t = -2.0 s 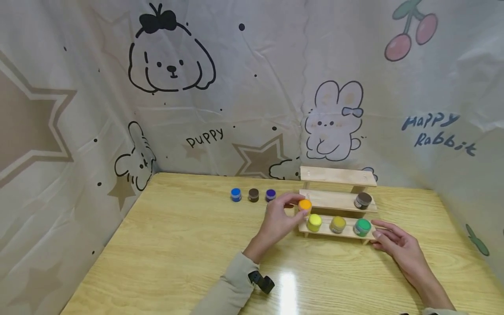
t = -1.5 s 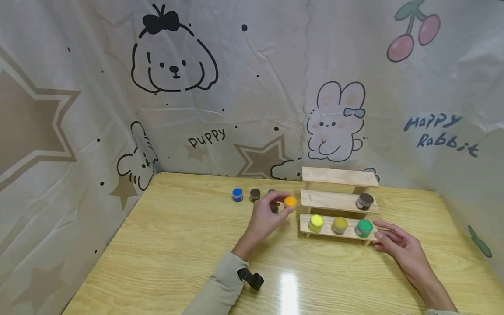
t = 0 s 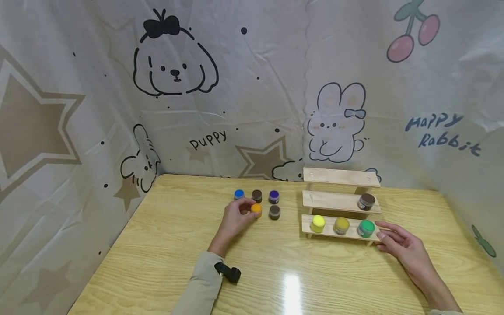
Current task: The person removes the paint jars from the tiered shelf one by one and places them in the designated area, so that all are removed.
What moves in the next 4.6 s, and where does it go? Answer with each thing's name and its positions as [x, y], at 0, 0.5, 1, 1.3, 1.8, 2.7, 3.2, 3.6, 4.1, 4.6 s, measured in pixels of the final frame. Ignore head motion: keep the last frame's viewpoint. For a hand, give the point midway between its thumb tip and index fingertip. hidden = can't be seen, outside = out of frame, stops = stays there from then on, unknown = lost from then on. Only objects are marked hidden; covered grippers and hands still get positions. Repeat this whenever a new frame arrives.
left hand: [257, 207] [256, 207] [262, 199] [274, 201] [298, 201] [330, 193] [348, 194] [358, 195] [365, 198] [364, 199]

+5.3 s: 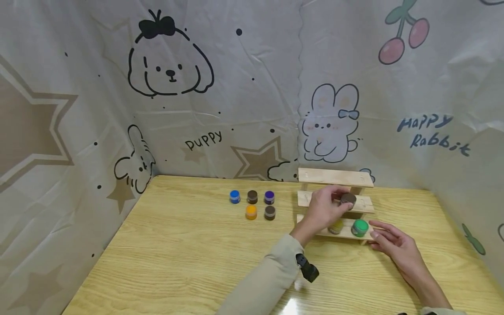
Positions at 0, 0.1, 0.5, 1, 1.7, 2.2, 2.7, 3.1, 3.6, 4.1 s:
dark brown paint jar: [348, 201] [346, 201] [340, 201] [329, 201] [304, 204] [278, 206] [254, 206] [240, 205] [231, 209] [231, 211]
left hand: [348, 198] [346, 198] [339, 198] [328, 199] [304, 202] [279, 203] [256, 203] [242, 202] [233, 206] [231, 208]

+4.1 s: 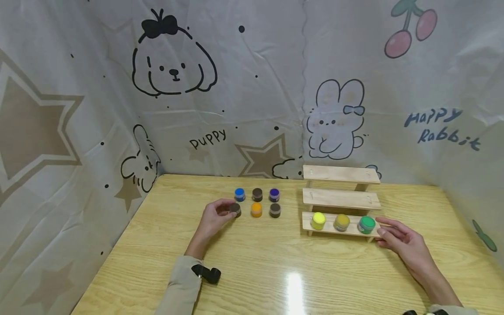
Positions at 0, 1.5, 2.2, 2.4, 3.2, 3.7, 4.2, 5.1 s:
bright yellow paint jar: [318, 220] [318, 220] [318, 220] [318, 220] [318, 220] [318, 220] [319, 221] [305, 223]
left hand: [236, 206] [258, 201] [274, 205] [281, 204] [305, 209] [317, 217] [317, 218] [303, 220]

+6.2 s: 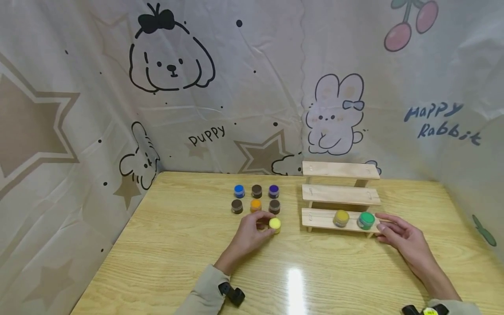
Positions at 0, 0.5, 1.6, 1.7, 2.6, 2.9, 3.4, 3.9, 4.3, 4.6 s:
left hand: [275, 222] [275, 221] [283, 209] [284, 208] [305, 210] [314, 210] [327, 211] [339, 213] stops

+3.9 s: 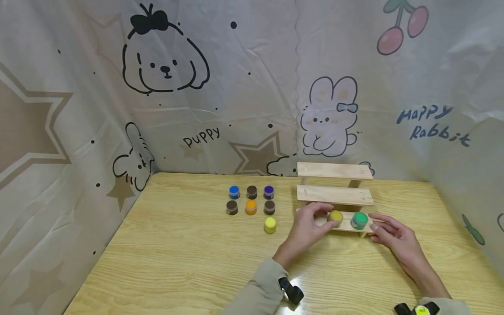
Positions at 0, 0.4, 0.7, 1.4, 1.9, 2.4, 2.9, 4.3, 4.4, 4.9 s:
ochre paint jar: [335, 218] [335, 218] [336, 219] [322, 220] [301, 219] [281, 220] [259, 223] [249, 225] stops
left hand: [333, 214] [335, 215] [334, 215] [322, 216] [301, 216] [280, 216] [260, 219] [255, 217] [258, 216] [288, 213]

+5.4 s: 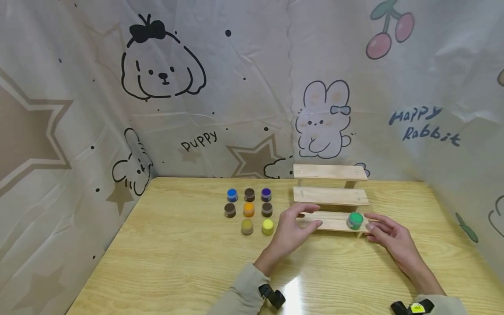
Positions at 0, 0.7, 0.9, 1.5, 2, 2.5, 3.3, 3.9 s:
green paint jar: [355, 220] [355, 220] [356, 220] [355, 220] [344, 220] [324, 221] [279, 219] [239, 222]
left hand: [318, 213] [347, 213] [351, 213] [354, 217] [344, 218] [325, 219] [279, 216] [241, 218]

